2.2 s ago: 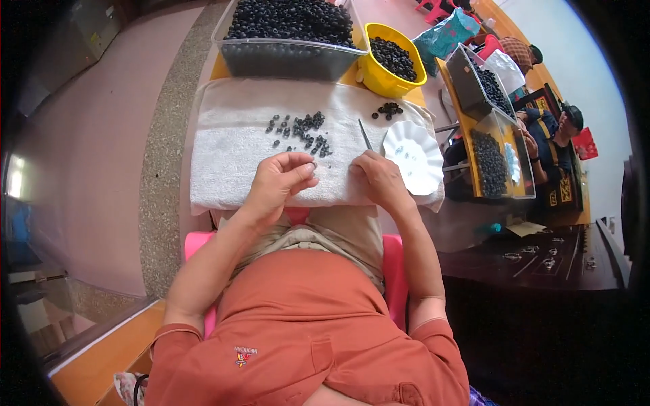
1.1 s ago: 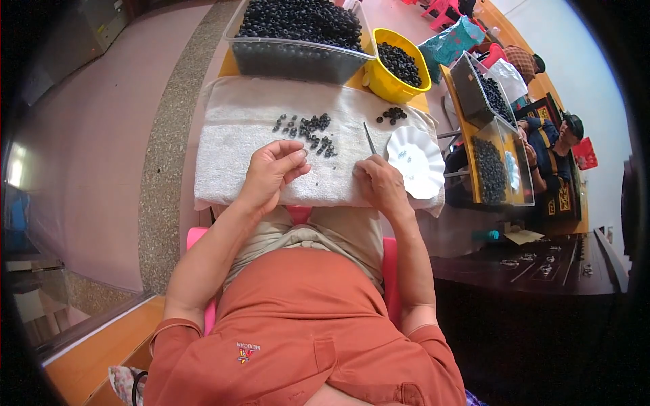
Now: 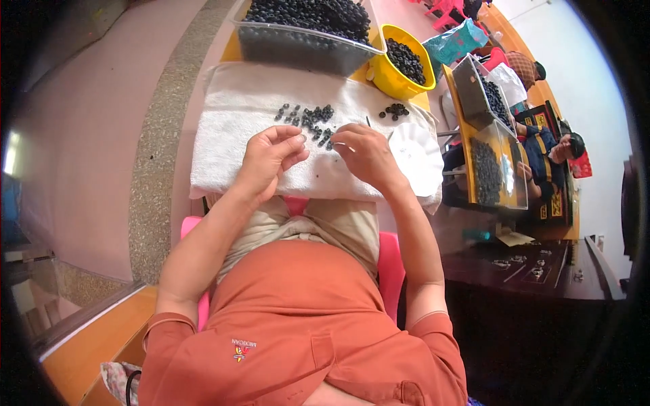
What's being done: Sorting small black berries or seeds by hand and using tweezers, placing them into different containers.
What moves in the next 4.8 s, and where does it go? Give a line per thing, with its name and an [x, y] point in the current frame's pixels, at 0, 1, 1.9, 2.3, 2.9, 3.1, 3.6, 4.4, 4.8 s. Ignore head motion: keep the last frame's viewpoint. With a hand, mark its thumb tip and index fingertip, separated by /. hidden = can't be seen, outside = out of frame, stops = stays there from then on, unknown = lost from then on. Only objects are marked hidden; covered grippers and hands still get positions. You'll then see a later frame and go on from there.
small black bead: hidden [306, 136] [318, 149] [321, 152] [322, 157] [324, 158] [314, 151] stops
right hand: [341, 145]/[336, 138] [335, 141]/[331, 131] [340, 150]/[335, 141] [344, 152]/[337, 143] [342, 157]/[339, 151] [336, 160]/[336, 154] [338, 160]/[335, 157] [367, 169]/[364, 165] [368, 175]/[365, 171]

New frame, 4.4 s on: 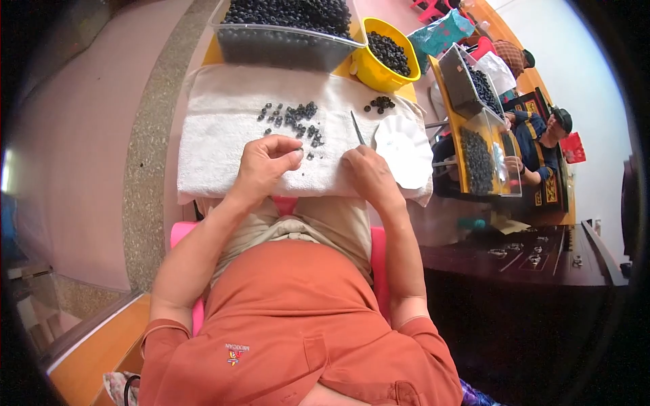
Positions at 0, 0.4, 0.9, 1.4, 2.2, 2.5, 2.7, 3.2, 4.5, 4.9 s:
small black bead: [302, 149] [303, 152] [318, 177] [310, 162] [295, 137] [295, 138] [296, 139] [297, 141] [304, 152] [312, 163]
left hand: [301, 154]/[300, 146] [301, 157]/[301, 148] [319, 182]/[317, 173] [318, 187]/[314, 177] [290, 140]/[288, 134] [290, 141]/[288, 135] [291, 141]/[288, 136] [292, 144]/[290, 138] [301, 157]/[298, 151] [310, 169]/[308, 163]
right hand: [354, 165]/[351, 161] [356, 170]/[352, 167] [327, 178]/[323, 173] [325, 185]/[321, 180] [325, 154]/[320, 144] [322, 153]/[315, 144] [318, 163]/[312, 155] [320, 162]/[312, 150] [325, 158]/[324, 150] [323, 164]/[322, 153]

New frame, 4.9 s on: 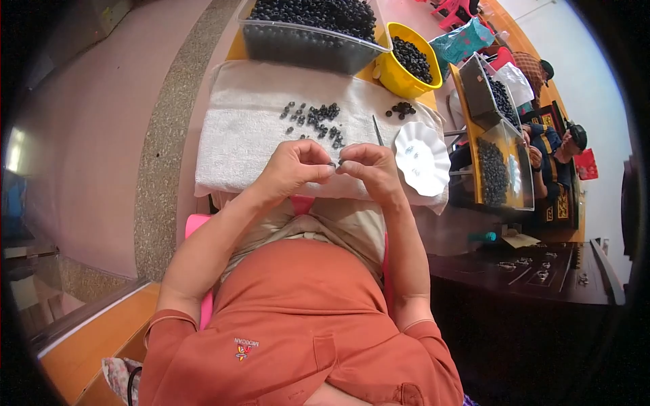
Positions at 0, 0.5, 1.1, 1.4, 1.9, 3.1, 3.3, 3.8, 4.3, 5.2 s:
right hand: [343, 166]/[343, 155] [339, 171]/[338, 165] [337, 174]/[336, 168] [340, 170]/[337, 164] [338, 175]/[335, 163] [330, 173]/[332, 159] [332, 175]/[333, 161] [329, 170]/[334, 155] [327, 172]/[332, 159] [428, 96]/[436, 92]

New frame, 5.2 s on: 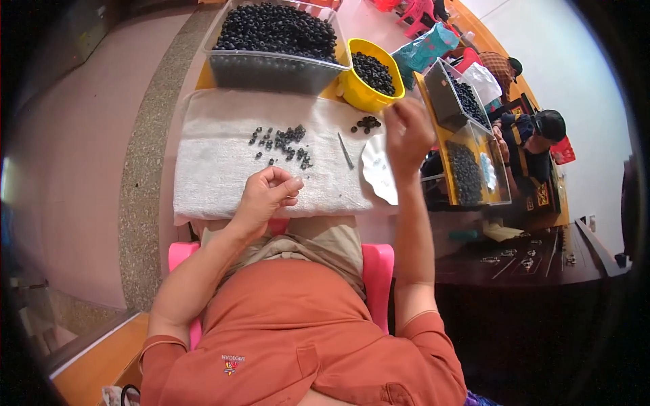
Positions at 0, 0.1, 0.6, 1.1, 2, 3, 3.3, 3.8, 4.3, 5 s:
handful of black beads: hidden hidden hidden hidden hidden hidden [250, 32] [266, 29] [274, 30] [270, 130]
left hand: [296, 181]/[292, 182] [296, 181]/[293, 183] [292, 176]/[288, 176] [289, 173]/[285, 175] [258, 152]/[253, 152] [265, 161]/[263, 159] [265, 161]/[262, 159] [262, 155]/[260, 158] [260, 156]/[256, 154] [274, 164]/[252, 136]
right hand: [389, 109]/[396, 104] [405, 79]/[412, 73] [335, 132]/[335, 124] [305, 136]/[299, 126] [325, 94]/[323, 88] [243, 48]/[234, 37] [258, 36]/[259, 30] [265, 33]/[279, 31] [270, 33]/[285, 33] [267, 133]/[279, 129]

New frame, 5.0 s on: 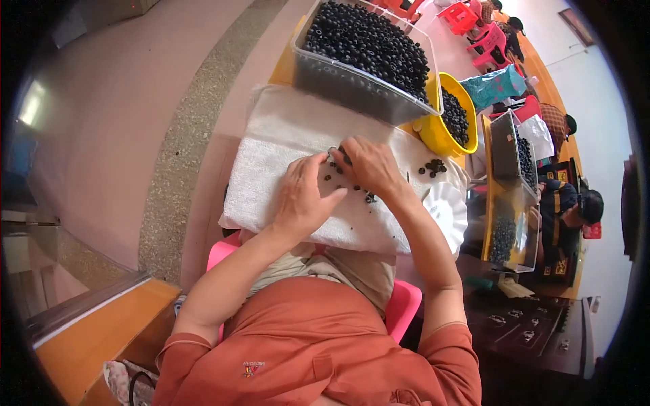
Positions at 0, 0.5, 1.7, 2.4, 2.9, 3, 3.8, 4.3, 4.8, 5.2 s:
handful of black beads: [346, 157] [337, 160] [349, 170] stops
handful of black beads: hidden hidden hidden hidden hidden hidden hidden hidden [348, 31] [369, 38]
left hand: [339, 190]/[324, 155] [341, 200]/[326, 147] [335, 199]/[334, 160] [334, 200]/[334, 166] [337, 199]/[335, 170] [337, 199]/[336, 171] [345, 200]/[343, 176] stops
right hand: [337, 153]/[350, 152] [335, 165]/[345, 156] [349, 165]/[353, 151] [350, 159]/[350, 150] [353, 159]/[352, 149] [353, 159]/[352, 149] [377, 66]/[381, 55] [327, 32]/[334, 8] [337, 31]/[348, 28] [356, 35]/[368, 38]

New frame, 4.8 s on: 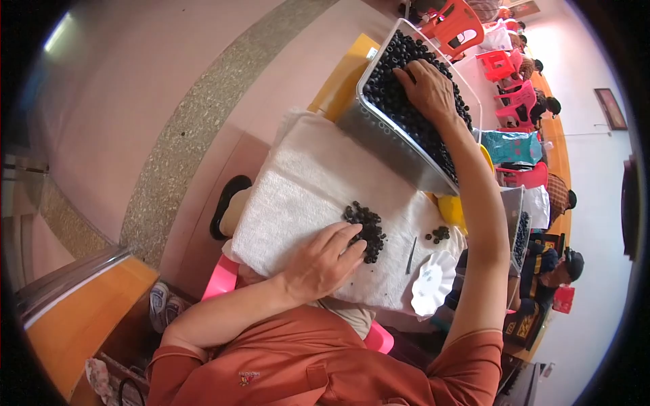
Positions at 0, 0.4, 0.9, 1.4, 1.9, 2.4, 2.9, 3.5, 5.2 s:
handful of black beads: [410, 76] [430, 95] [379, 210] [361, 223] [360, 230] [360, 236] [361, 237] [370, 240] [370, 240]
left hand: [357, 260]/[361, 242] [356, 259]/[361, 241] [350, 249]/[354, 219] [352, 251]/[352, 204] [350, 252]/[356, 205] [342, 247]/[355, 206] [337, 239]/[351, 210] [347, 251]/[357, 220] [359, 258]/[363, 243]
right hand: [399, 72]/[409, 72] [418, 86]/[428, 93] [370, 203]/[377, 199] [352, 218]/[357, 213] [350, 222]/[357, 210] [358, 221]/[360, 216] [367, 218]/[367, 215] [377, 257]/[386, 248] [366, 263]/[376, 257]

